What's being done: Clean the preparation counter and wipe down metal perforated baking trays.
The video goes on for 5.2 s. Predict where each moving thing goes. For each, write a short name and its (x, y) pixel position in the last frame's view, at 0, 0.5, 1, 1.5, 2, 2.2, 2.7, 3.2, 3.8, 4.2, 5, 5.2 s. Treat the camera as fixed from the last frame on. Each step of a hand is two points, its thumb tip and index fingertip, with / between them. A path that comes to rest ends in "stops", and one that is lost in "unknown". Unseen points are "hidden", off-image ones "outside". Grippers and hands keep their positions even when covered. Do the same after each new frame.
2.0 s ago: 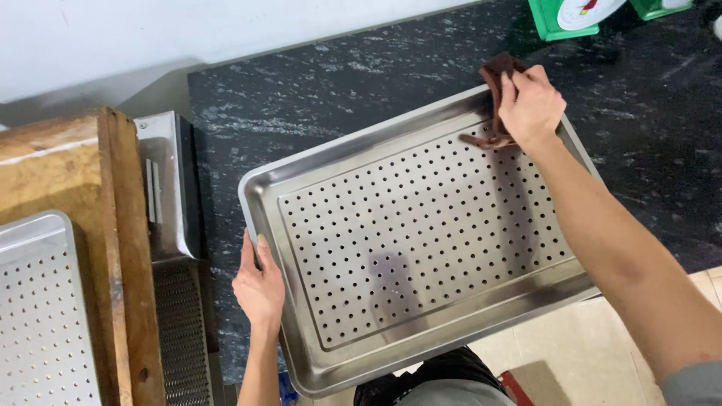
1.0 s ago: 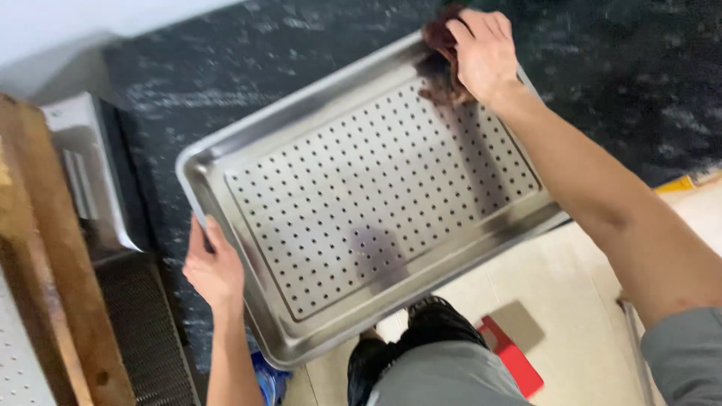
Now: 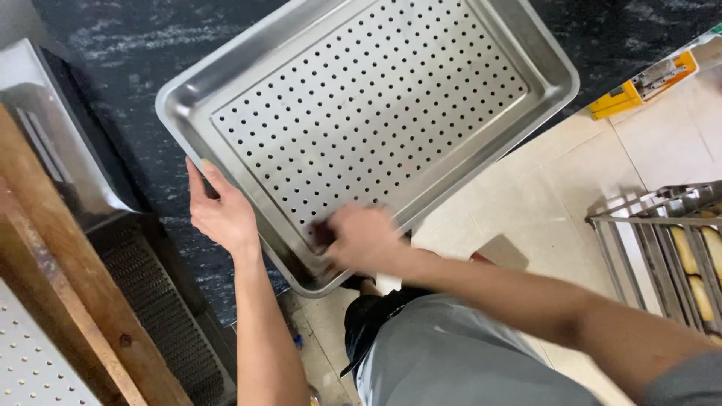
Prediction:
perforated steel baking tray: (367, 118) (373, 114) (381, 114) (384, 107) (385, 103) (377, 101) (388, 102) (390, 95) (383, 93) (384, 94) (376, 94) (384, 88)
brown cleaning cloth: (327, 239) (500, 98) (322, 196) (298, 124) (440, 20) (302, 76) (294, 216) (376, 104) (306, 223) (291, 222) (275, 192) (358, 228)
left hand: (208, 164)/(187, 160) (208, 161)/(186, 155) (212, 162)/(189, 156) (210, 162)/(187, 159) (205, 165)/(185, 160) (202, 168)/(187, 162) (194, 168)/(187, 162) (249, 237)/(257, 240) (245, 238)/(264, 246) (245, 242)/(266, 254) (248, 241)/(259, 247) (243, 247)/(257, 246)
right hand: (337, 249)/(346, 233) (506, 84)/(497, 62) (331, 211)/(308, 185) (301, 149)/(291, 108) (426, 13)/outside (293, 81)/(294, 46) (306, 227)/(280, 228) (379, 103)/(365, 101) (294, 228)/(263, 227) (276, 218)/(250, 204) (273, 194)/(253, 186) (355, 268)/(337, 267)

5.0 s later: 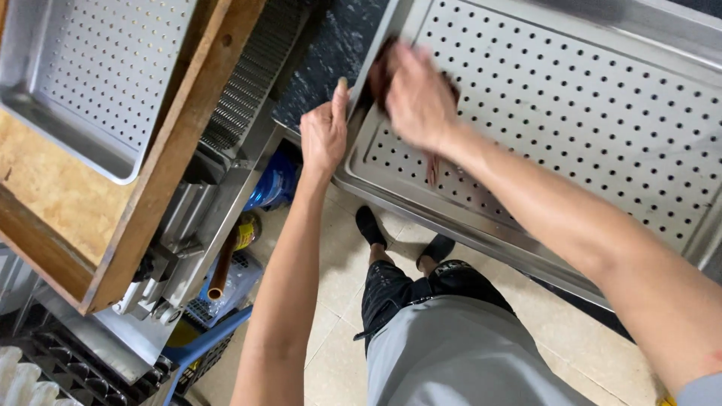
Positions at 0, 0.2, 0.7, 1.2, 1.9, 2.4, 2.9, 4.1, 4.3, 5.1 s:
perforated steel baking tray: (553, 124) (565, 130) (547, 142) (537, 139) (528, 150) (534, 139) (525, 131) (528, 133) (529, 134) (550, 147)
brown cleaning cloth: (400, 90) (406, 181) (654, 284) (468, 125) (500, 61) (689, 180) (461, 209) outside (642, 323) (298, 207)
left hand: (345, 88)/(346, 106) (339, 88)/(346, 103) (338, 93)/(342, 104) (334, 88)/(346, 95) (382, 62)/(362, 25) (384, 56)/(376, 16) (377, 52)/(369, 18) (361, 95)/(341, 105) (363, 93)/(344, 103) (369, 98)/(338, 98)
right hand: (398, 90)/(396, 68) (369, 194)/(362, 181) (607, 281)/(593, 250) (444, 116)/(478, 94) (469, 40)/(484, 14) (701, 155)/outside (434, 213)/(452, 213) (662, 315)/(685, 321) (629, 276)/(635, 305) (283, 168)/(283, 175)

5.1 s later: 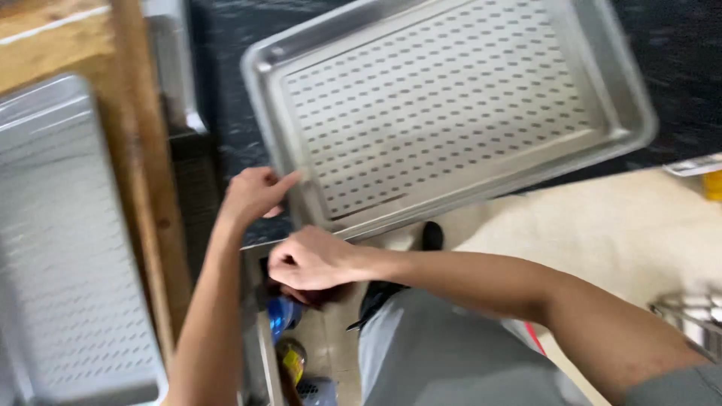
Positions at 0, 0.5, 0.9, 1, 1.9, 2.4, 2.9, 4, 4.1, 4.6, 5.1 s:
perforated steel baking tray: (440, 104) (412, 114) (397, 110) (400, 110) (366, 121) (227, 128) outside (77, 185) stops
brown cleaning cloth: (314, 291) (641, 155) (584, 178) (629, 155) (684, 134) (630, 79) (442, 92) (521, 59) (525, 73) (594, 23) (622, 102)
perforated steel baking tray: hidden hidden hidden hidden hidden (428, 111) (428, 111) (428, 111) (428, 111) (424, 124) (414, 130)
left hand: (298, 175)/(277, 194) (287, 183)/(283, 195) (289, 179)/(281, 195) (289, 180)/(281, 193) (261, 182)/(257, 186) (184, 293)/(157, 261) outside unknown
right hand: (279, 272)/(283, 278) (636, 132)/(648, 134) (591, 146)/(595, 156) (641, 125)/(644, 141) outside/(703, 79) (669, 33)/(642, 20) (442, 62)/(420, 60) (554, 43)/(558, 7) (571, 34)/outside (574, 42)/(589, 14) (625, 122)/(612, 105)

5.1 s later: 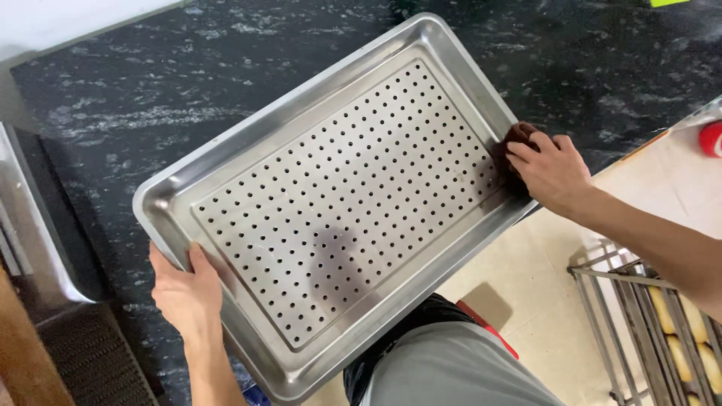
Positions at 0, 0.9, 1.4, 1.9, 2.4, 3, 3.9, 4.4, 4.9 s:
brown cleaning cloth: (519, 152) (471, 194) (454, 199) (501, 173) (388, 284) (403, 264) (433, 86) (204, 204) (287, 128)
perforated steel baking tray: (344, 205) (343, 194) (349, 197) (343, 191) (345, 190) (345, 189) (368, 195) (379, 176) (378, 175)
left hand: (196, 246)/(154, 238) (197, 240)/(160, 227) (197, 240)/(157, 229) (196, 242)/(157, 227) (194, 243)/(156, 230) (192, 242)/(155, 231) (190, 236)/(156, 228) (156, 243)/(153, 234) (162, 242)/(153, 231)
right hand: (527, 170)/(511, 155) (464, 187)/(464, 175) (468, 174)/(471, 170) (501, 173)/(493, 163) (393, 272)/(396, 252) (410, 252)/(422, 251) (405, 94)/(421, 65) (196, 227)/(174, 201) (273, 140)/(263, 131)

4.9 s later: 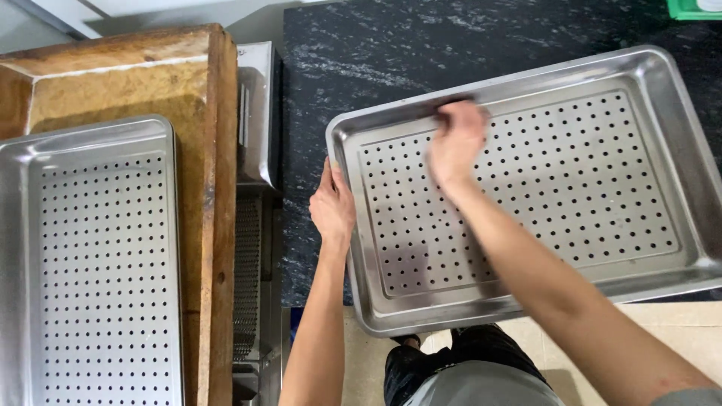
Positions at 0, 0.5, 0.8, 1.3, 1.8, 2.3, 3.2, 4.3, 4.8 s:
brown cleaning cloth: (463, 117) (489, 114) (359, 143) (396, 296) (383, 261) (390, 249) (551, 140) (542, 253) (639, 230)
perforated steel baking tray: (519, 194) (514, 194) (504, 192) (508, 196) (506, 195) (506, 191) (505, 198) (491, 195) (493, 191)
right hand: (445, 124)/(442, 113) (475, 119)/(470, 107) (360, 151)/(350, 136) (412, 314)/(393, 310) (393, 261)/(367, 261) (407, 254)/(380, 252) (541, 159)/(537, 134) (553, 275)/(522, 266) (635, 243)/(616, 215)

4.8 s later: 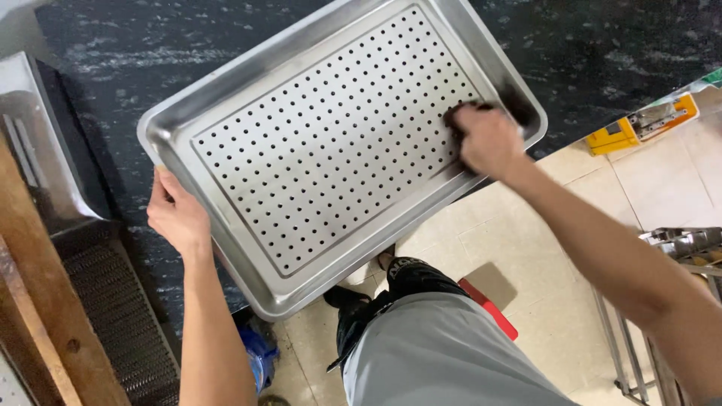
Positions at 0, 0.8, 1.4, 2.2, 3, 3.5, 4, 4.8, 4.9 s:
brown cleaning cloth: (465, 126) (442, 86) (463, 87) (450, 84) (383, 131) (423, 45) (225, 125) (393, 202) (460, 163)
left hand: (161, 171)/(158, 166) (165, 173)/(165, 168) (165, 169)/(159, 165) (163, 171)/(155, 168) (162, 171)/(155, 167) (160, 168)/(159, 164) (155, 172)/(154, 164) (180, 174)/(158, 161) (180, 172)/(154, 162)
right hand: (465, 138)/(447, 121) (424, 107)/(422, 87) (458, 96)/(456, 66) (453, 92)/(447, 64) (385, 139)/(382, 125) (417, 49)/(423, 16) (225, 148)/(204, 114) (394, 225)/(392, 224) (455, 180)/(456, 179)

